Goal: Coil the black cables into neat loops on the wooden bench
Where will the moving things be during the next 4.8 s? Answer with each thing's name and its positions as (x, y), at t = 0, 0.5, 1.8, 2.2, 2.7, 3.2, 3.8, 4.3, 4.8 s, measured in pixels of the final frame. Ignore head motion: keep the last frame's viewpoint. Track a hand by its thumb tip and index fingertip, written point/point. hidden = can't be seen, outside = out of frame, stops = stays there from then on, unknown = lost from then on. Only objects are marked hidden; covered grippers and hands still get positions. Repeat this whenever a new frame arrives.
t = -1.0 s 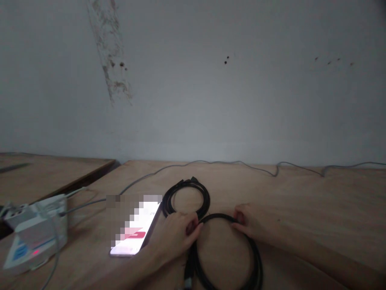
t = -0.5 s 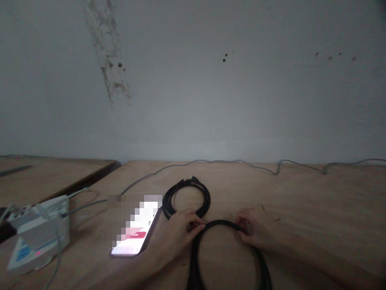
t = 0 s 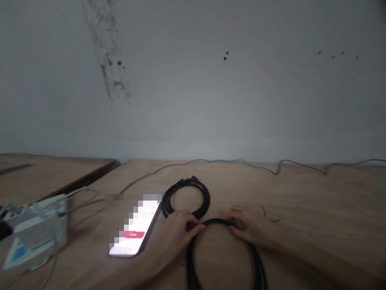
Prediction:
black coiled cable: (224, 259) (225, 256) (227, 251) (225, 252) (230, 248) (227, 253) stops
left hand: (203, 225)/(198, 229) (200, 225)/(199, 229) (193, 224)/(196, 230) (191, 225)/(195, 228) (197, 235)/(199, 238) (203, 232)/(197, 237) (201, 220)/(192, 229) (201, 220)/(191, 229) (202, 223)/(192, 231)
right hand: (232, 227)/(226, 226) (229, 221)/(220, 221) (225, 216)/(214, 211) (241, 227)/(240, 221) (235, 207)/(233, 207) (255, 209)/(256, 209) (265, 222)/(259, 221) (265, 219)/(259, 213) (266, 220)/(260, 221)

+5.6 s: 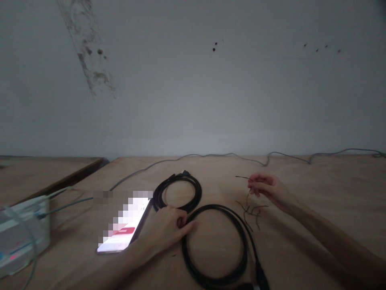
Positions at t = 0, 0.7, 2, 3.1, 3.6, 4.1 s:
thin black twist tie: (248, 180) (237, 195) hidden (219, 221) (221, 221) (224, 209)
right hand: (249, 184)/(249, 183) (236, 197)/(240, 196) unknown

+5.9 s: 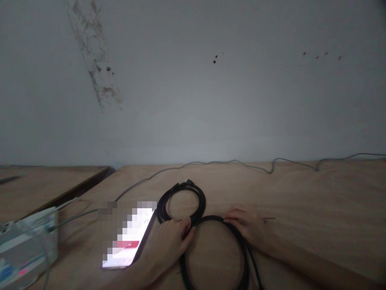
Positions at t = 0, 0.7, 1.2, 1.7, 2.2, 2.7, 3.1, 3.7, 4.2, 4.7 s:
right hand: (229, 220)/(222, 223) (228, 225)/(222, 228) (229, 225)/(220, 227) (228, 226)/(220, 232) (223, 219)/(223, 220) (223, 224)/(224, 225) (224, 222)/(225, 226) (228, 217)/(226, 226) (227, 217)/(225, 222) (227, 216)/(223, 218)

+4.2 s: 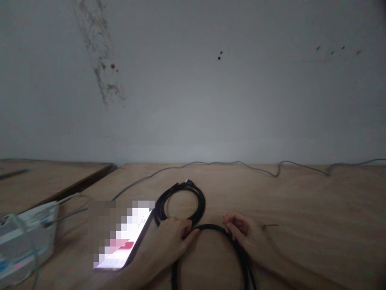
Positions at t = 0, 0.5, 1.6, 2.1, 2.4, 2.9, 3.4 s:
right hand: (226, 222)/(224, 227) (226, 222)/(222, 223) (230, 222)/(228, 230) (223, 227)/(229, 230) (225, 220)/(230, 226) (233, 217)/(227, 210) (232, 229)/(222, 229)

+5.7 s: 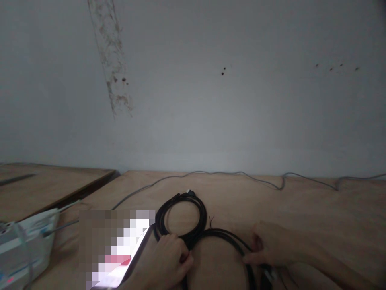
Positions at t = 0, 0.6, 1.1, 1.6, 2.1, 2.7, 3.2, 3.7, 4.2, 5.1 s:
black coiled cable: (218, 266) (221, 261) (228, 249) (231, 250) (235, 236) (235, 221) (237, 221) stops
thick black coiled cable: (181, 220) (181, 220) (181, 220) (181, 218) (181, 218) (181, 221) (181, 223) (180, 223) (178, 219) (202, 256)
thin black twist tie: (211, 223) hidden hidden hidden (207, 213) (210, 212) (211, 215) (211, 213) (210, 209) hidden
left hand: (187, 256)/(178, 271) (191, 255)/(182, 272) (200, 253)/(190, 268) (189, 239)/(192, 234) (187, 232)/(187, 235) (195, 243)/(190, 235) (193, 245)/(191, 235) (195, 242)/(190, 243) (191, 236)/(187, 239) unknown

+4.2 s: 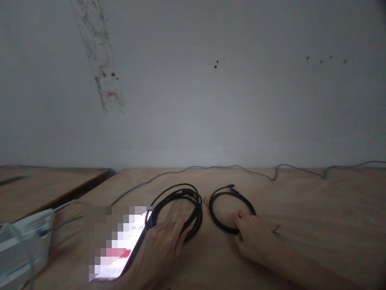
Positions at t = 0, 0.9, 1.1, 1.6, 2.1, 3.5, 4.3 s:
thick black coiled cable: (174, 212) (199, 245) (204, 246) (208, 250) (214, 269) (227, 271) (228, 272)
thin black twist tie: (206, 201) hidden hidden hidden (218, 210) stops
right hand: (240, 235)/(236, 227) (226, 231)/(220, 208) (232, 230)/(220, 209) (232, 228)/(223, 209) (234, 249)/(222, 238) (235, 241)/(229, 237) (237, 237)/(233, 236)

